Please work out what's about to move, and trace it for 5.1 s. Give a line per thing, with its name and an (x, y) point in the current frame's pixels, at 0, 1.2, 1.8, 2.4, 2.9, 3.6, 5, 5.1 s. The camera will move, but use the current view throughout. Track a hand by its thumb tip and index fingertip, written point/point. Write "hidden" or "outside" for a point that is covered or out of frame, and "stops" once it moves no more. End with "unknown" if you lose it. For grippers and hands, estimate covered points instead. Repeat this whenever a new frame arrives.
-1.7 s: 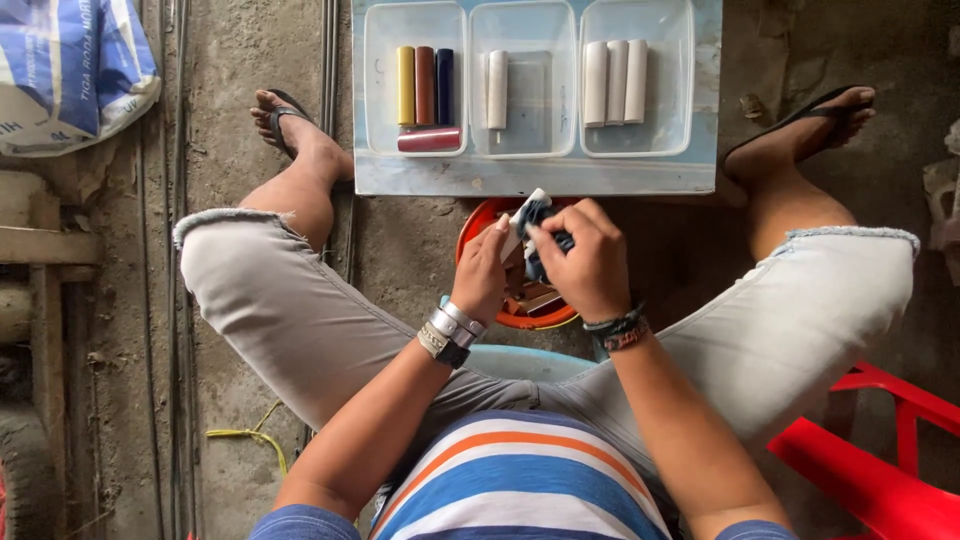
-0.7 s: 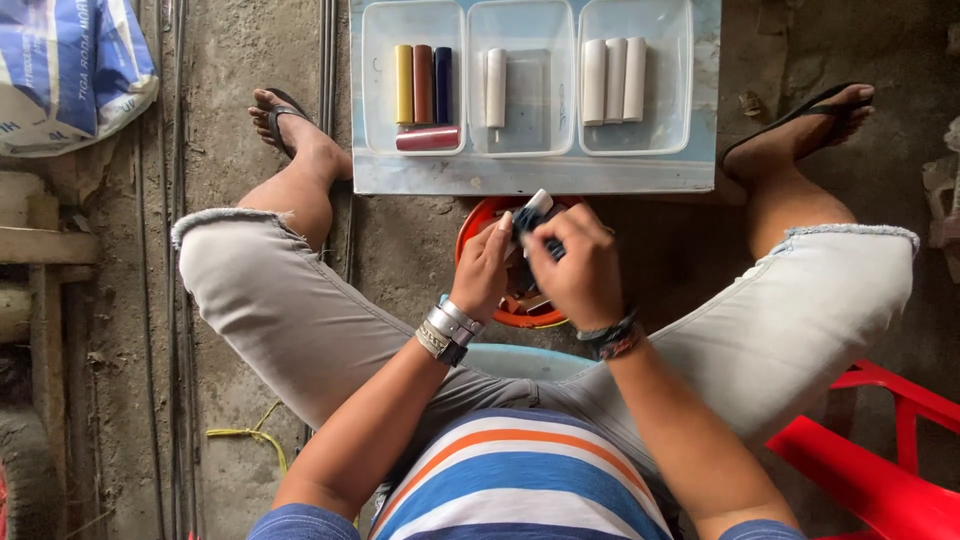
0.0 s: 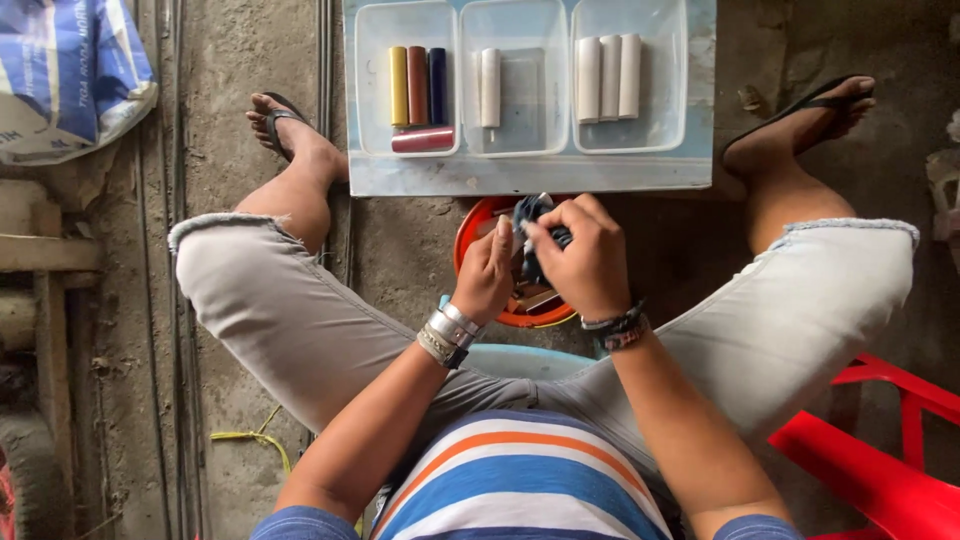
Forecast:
white plastic tube casing: (522, 224) (531, 234) (541, 245) (536, 249) (535, 247) (536, 234) (529, 230) (536, 227)
dark blue cloth rag: (537, 234) (582, 265) (578, 243) (573, 243) (574, 243) (560, 241) (529, 249) (533, 245)
left hand: (502, 225)/(523, 260) (507, 214)/(525, 255) (528, 229)/(533, 277) (523, 222)/(546, 270) (521, 223)/(546, 269) (511, 224)/(549, 247) (503, 224)/(529, 265) (509, 225)/(537, 263)
right hand: (531, 229)/(544, 228) (566, 212)/(569, 208) (544, 244)/(570, 198) (535, 249)/(562, 199) (540, 247)/(562, 197) (529, 229)/(558, 197) (514, 246)/(508, 215) (525, 238)/(517, 212)

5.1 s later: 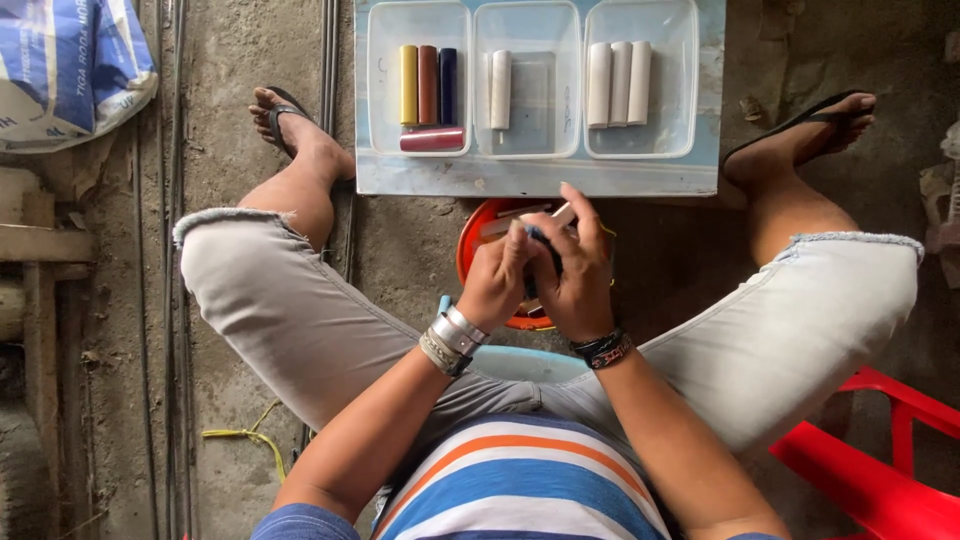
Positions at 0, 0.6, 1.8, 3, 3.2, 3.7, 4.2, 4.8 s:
white plastic tube casing: (546, 229) (547, 241) (539, 253) (538, 254) (538, 255) (538, 255) (540, 256) (530, 227)
dark blue cloth rag: (543, 247) (566, 237) (573, 251) (570, 252) (568, 252) (569, 251) (568, 254) (536, 242)
left hand: (519, 227)/(545, 266) (529, 236)/(562, 242) (528, 237)/(563, 250) (524, 232)/(559, 257) (529, 233)/(558, 261) (525, 232)/(554, 264) (526, 236)/(550, 262) (507, 224)/(528, 263)
right hand: (535, 241)/(527, 214) (570, 206)/(578, 195) (550, 250)/(552, 207) (550, 249)/(553, 206) (548, 249)/(552, 207) (551, 251)/(554, 208) (547, 247)/(555, 213) (531, 236)/(523, 223)

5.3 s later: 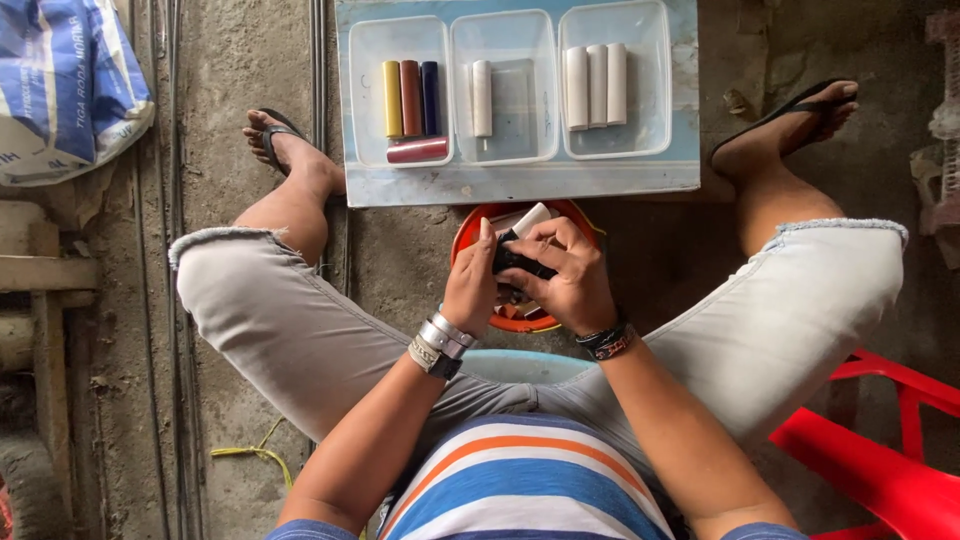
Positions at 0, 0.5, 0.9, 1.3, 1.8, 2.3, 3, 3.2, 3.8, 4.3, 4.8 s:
white plastic tube casing: (521, 229) (520, 244) (521, 240) (520, 231) (516, 227) (522, 218) (531, 200) (528, 202) (532, 197) (534, 215) (503, 214)
dark blue cloth rag: (521, 261) (540, 239) (549, 237) (538, 245) (536, 242) (549, 235) (573, 217) (571, 218) (529, 213) (534, 209) (553, 227)
left hand: (486, 227)/(521, 251) (520, 235)/(542, 241) (510, 237)/(533, 240) (506, 231)/(526, 243) (502, 227)/(518, 242) (510, 219)/(528, 229) (513, 203)/(536, 208) (512, 204)/(536, 209) (508, 201)/(532, 230) (529, 217)/(542, 239) (540, 220)/(542, 207)
right hand: (499, 271)/(505, 241) (535, 219)/(538, 202) (548, 213)/(558, 200) (526, 232)/(531, 223) (525, 222)/(532, 215) (538, 219)/(545, 203) (548, 203)/(554, 182) (550, 199)/(554, 181) (525, 231)/(518, 204) (545, 207)/(536, 185) (555, 200)/(554, 186)

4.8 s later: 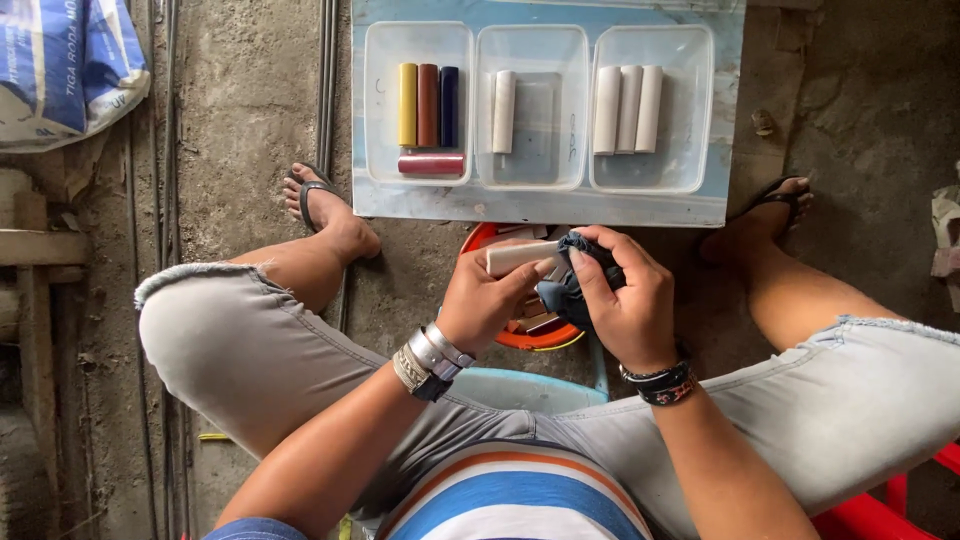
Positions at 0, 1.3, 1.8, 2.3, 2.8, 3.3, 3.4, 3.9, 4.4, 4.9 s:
white plastic tube casing: (522, 256) (555, 248) (564, 256) (560, 259) (562, 258) (564, 257) (559, 254) (557, 256) (553, 274) (552, 249)
dark blue cloth rag: (574, 278) (561, 278) (604, 253) (538, 274) (550, 266) (620, 257) (607, 266) (556, 269) (579, 250) (553, 281)
left hand: (561, 267)/(563, 250) (545, 268)/(558, 286) (561, 283)/(562, 292) (541, 308)/(551, 300) (550, 304)/(566, 291) (562, 281)/(560, 294) (562, 270)/(562, 294) (537, 263)/(558, 280) (550, 269)/(564, 284) (513, 252)/(549, 271)
right hand: (579, 250)/(580, 233) (568, 270)/(565, 256) (607, 240)/(611, 229) (549, 278)/(537, 260) (566, 262)/(557, 244) (653, 226)/(647, 213) (645, 243)/(636, 222) (557, 287)/(555, 263) (589, 256)/(590, 233) (534, 296)/(524, 288)

